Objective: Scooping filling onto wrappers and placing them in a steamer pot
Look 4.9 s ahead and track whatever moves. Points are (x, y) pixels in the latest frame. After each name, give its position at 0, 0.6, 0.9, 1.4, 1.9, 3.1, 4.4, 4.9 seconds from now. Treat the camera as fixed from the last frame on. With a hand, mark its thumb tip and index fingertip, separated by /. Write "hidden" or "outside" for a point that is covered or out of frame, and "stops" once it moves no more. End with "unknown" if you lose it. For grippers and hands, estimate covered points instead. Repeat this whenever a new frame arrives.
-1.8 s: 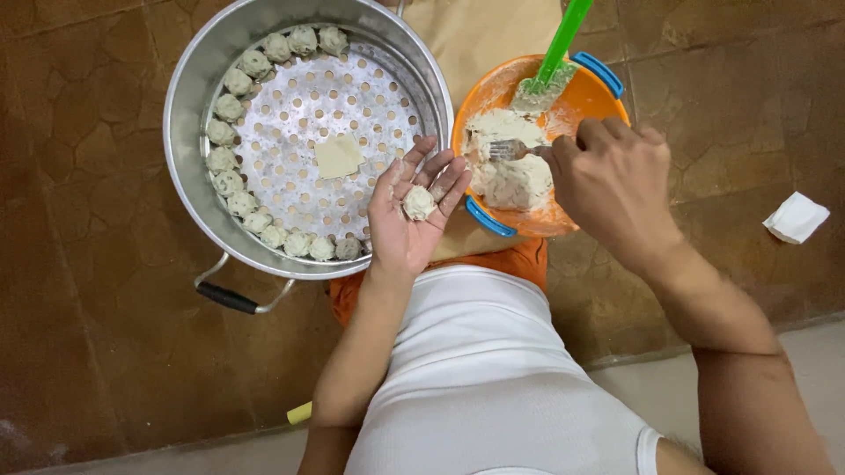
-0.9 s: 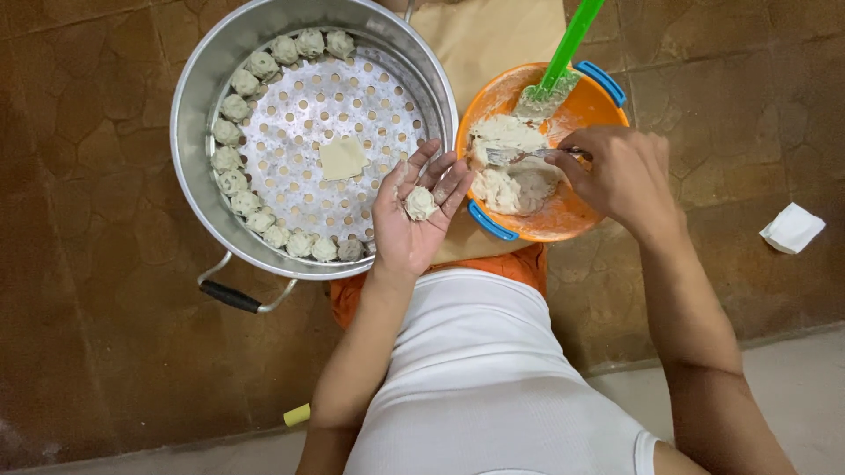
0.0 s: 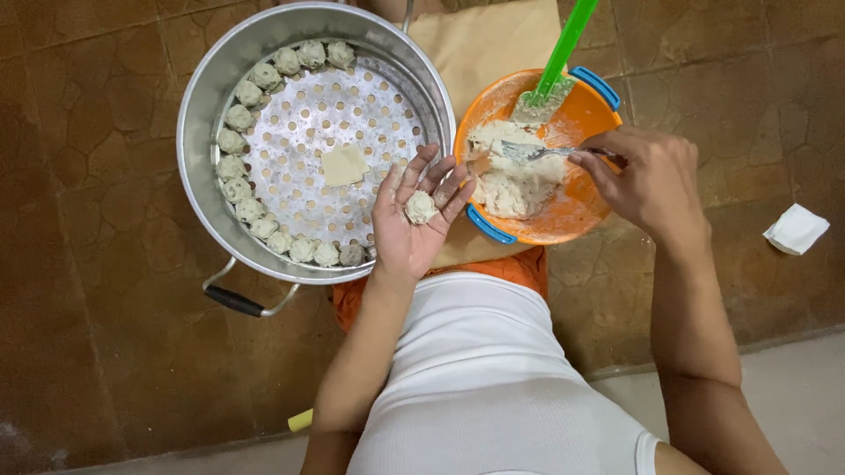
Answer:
metal fork: (561, 152) (533, 208) (516, 196) (500, 197) (488, 203) (500, 212) (489, 202) (499, 198)
dumpling with white filling: (420, 207) (431, 213) (419, 217) (388, 221) (387, 230) (381, 233) (397, 224) (389, 227)
left hand: (400, 167)/(433, 150) (421, 172)/(431, 143) (413, 175)/(420, 134) (373, 184)/(373, 135) (353, 186)/(374, 136) (364, 189)/(356, 131) (390, 181)/(388, 135) (362, 183)/(370, 130)
right hand: (574, 151)/(584, 151) (560, 200)/(546, 192) (540, 192)/(554, 180) (575, 176)/(533, 186) (545, 198)/(517, 176) (583, 185)/(538, 191) (581, 197)/(540, 200) (591, 196)/(531, 194)

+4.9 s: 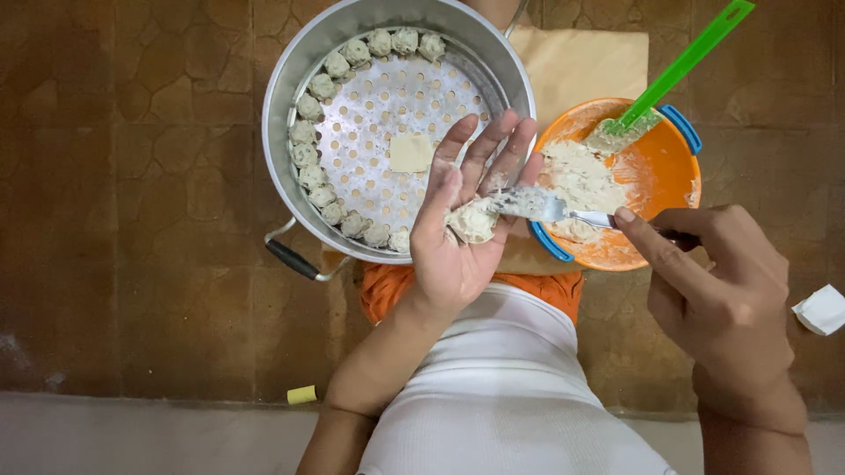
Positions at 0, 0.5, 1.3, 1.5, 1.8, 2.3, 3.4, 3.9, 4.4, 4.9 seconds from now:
metal fork: (581, 216) (582, 225) (585, 229) (588, 229) (593, 224) (581, 220) (717, 242) (625, 207) (608, 166) (596, 172)
dumpling with white filling: (473, 222) (471, 220) (485, 221) (486, 223) (495, 225) (488, 226) (482, 221) (473, 206) (477, 214) (482, 214)
left hand: (460, 174)/(476, 124) (425, 163)/(468, 125) (492, 188)/(489, 128) (490, 192)/(487, 129) (476, 173)/(519, 128) (455, 159)/(496, 134) (455, 155)/(502, 125) (451, 154)/(489, 137) (457, 162)/(496, 151) (463, 161)/(502, 153)
right hand: (677, 233)/(619, 218) (690, 235)/(630, 224) (657, 226)/(636, 224) (653, 225)/(644, 221) (665, 222)/(652, 220) (684, 228)/(644, 231) (778, 247)/(760, 221) (666, 210)/(677, 229) (626, 159)/(651, 186) (611, 181)/(631, 189)

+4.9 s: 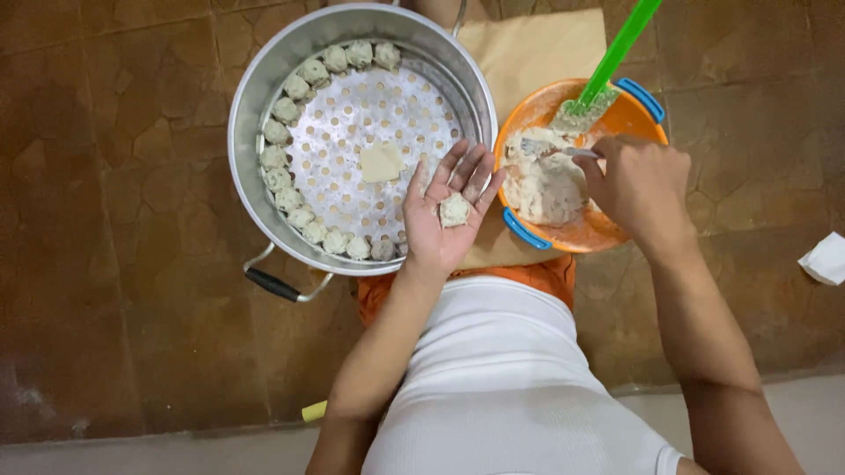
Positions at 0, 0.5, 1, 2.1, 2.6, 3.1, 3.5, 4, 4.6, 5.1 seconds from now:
metal fork: (565, 150) (568, 149) (584, 155) (524, 202) (538, 210) (542, 217) (536, 223) (540, 211) (541, 210) (541, 222)
dumpling with white filling: (453, 210) (454, 208) (450, 207) (434, 228) (435, 230) (439, 237) (440, 231) (444, 228) stops
left hand: (426, 160)/(464, 146) (422, 159)/(464, 144) (421, 160)/(459, 143) (422, 178)/(432, 132) (421, 179)/(435, 134) (443, 192)/(436, 132) (415, 180)/(433, 132) (421, 188)/(443, 129) (450, 182)/(440, 126) (436, 174)/(439, 124)
right hand: (580, 157)/(603, 163) (582, 155)/(596, 160) (608, 163)/(611, 167) (587, 195)/(563, 191) (600, 190)/(575, 197) (609, 201)/(601, 206) (596, 212)/(580, 212) (593, 211)/(592, 209) (626, 205)/(568, 206) (616, 206)/(577, 208)

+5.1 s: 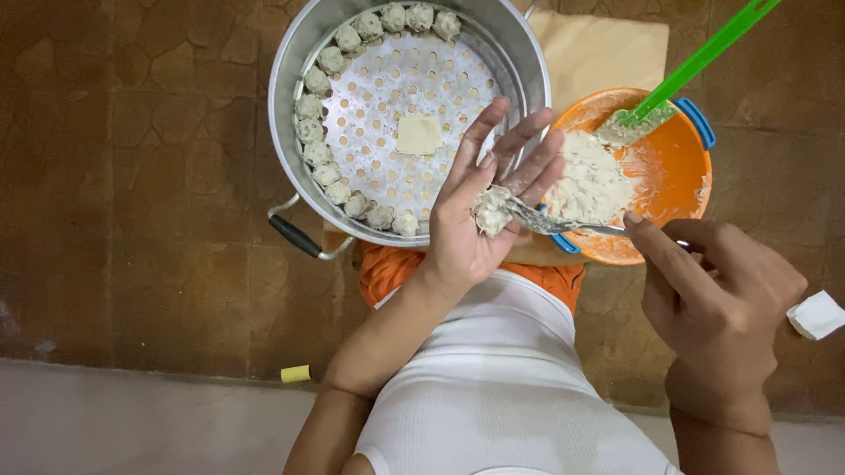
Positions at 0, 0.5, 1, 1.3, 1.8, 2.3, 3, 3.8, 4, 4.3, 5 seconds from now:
metal fork: (588, 228) (587, 227) (594, 220) (584, 213) (594, 217) (577, 225) (585, 217) (591, 226) (608, 230) (594, 222) (616, 222)
left hand: (496, 160)/(506, 109) (465, 145)/(498, 101) (504, 178)/(500, 104) (468, 149)/(503, 97) (494, 155)/(502, 99) (512, 164)/(527, 116) (493, 152)/(523, 121) (479, 144)/(506, 127) (468, 142)/(501, 124) (459, 153)/(514, 112) (491, 154)/(523, 117)
right hand: (669, 227)/(631, 221) (648, 218)/(623, 223) (644, 221)/(638, 222) (667, 232)/(637, 232) (667, 229)/(628, 221) (649, 233)/(626, 230) (643, 232)/(635, 231) (658, 228)/(610, 220) (678, 226)/(641, 227) (660, 219)/(618, 216) (682, 217)/(640, 219)

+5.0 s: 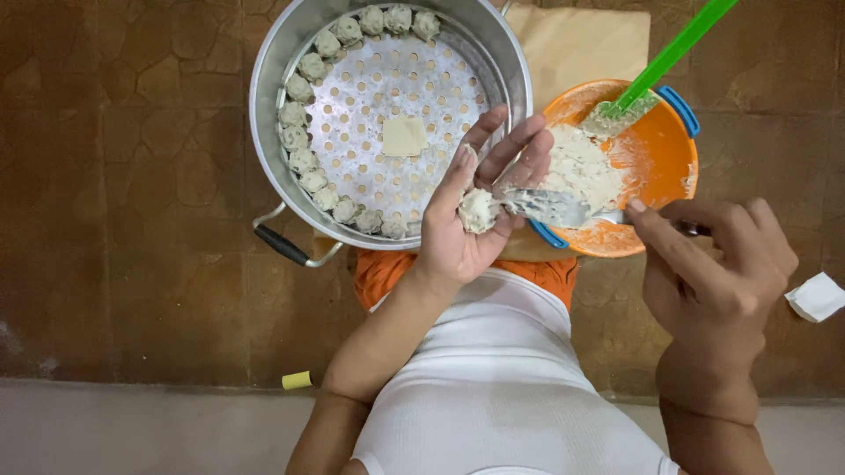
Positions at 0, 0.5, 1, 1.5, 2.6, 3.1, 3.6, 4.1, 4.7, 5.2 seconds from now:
metal fork: (598, 215) (575, 219) (583, 220) (575, 216) (581, 221) (588, 209) (594, 212) (595, 212) (753, 181) (683, 149)
dumpling with white filling: (478, 211) (473, 213) (476, 210) (480, 208) (487, 213) (485, 209) (483, 209) (481, 200) (473, 190) (483, 179)
left hand: (470, 153)/(502, 114) (410, 153)/(468, 100) (478, 163)/(488, 114) (485, 148)/(517, 115) (502, 172)/(510, 123) (480, 157)/(515, 119) (503, 179)/(513, 124) (464, 146)/(502, 118) (448, 138)/(495, 120) (465, 130)/(502, 117)
right hand: (664, 208)/(621, 212) (637, 216)/(598, 213) (643, 216)/(615, 217) (633, 210)/(596, 209) (635, 222)/(602, 214) (643, 208)/(612, 207) (639, 210)/(621, 208) (641, 209)/(623, 208) (789, 192)/(786, 188) (707, 148)/(736, 178)

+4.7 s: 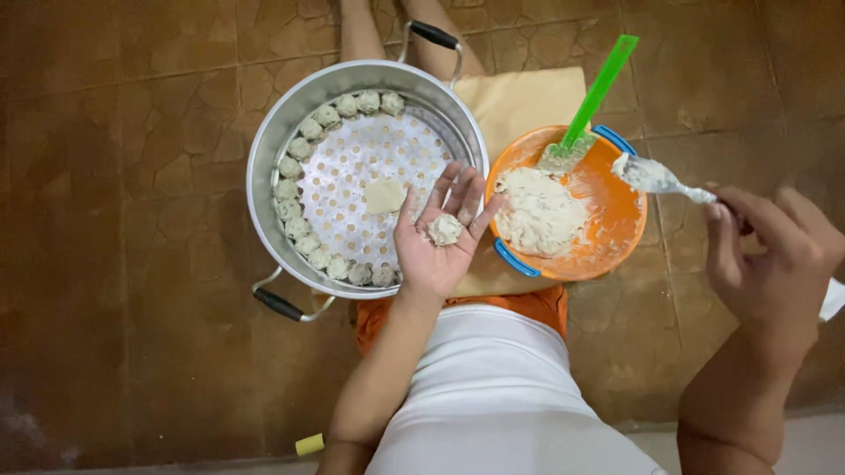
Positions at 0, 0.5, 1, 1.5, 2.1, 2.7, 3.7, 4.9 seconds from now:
metal fork: (687, 191) (629, 171) (570, 183) (551, 193) (567, 188) (571, 212) (543, 222) (540, 234)
dumpling with white filling: (444, 230) (454, 219) (456, 222) (445, 226) (447, 227) (462, 225) (454, 236) (454, 240)
left hand: (416, 188)/(453, 168) (431, 179)/(463, 164) (428, 184)/(468, 166) (417, 190)/(457, 171) (416, 190)/(458, 172) (458, 192)/(468, 170) (441, 196)/(457, 170) (432, 192)/(458, 160)
right hand: (718, 197)/(715, 193) (650, 168)/(680, 190) (579, 178)/(618, 193) (572, 192)/(583, 196) (592, 191)/(602, 195) (596, 206)/(593, 215) (569, 218)/(569, 208) (570, 222)/(567, 221)

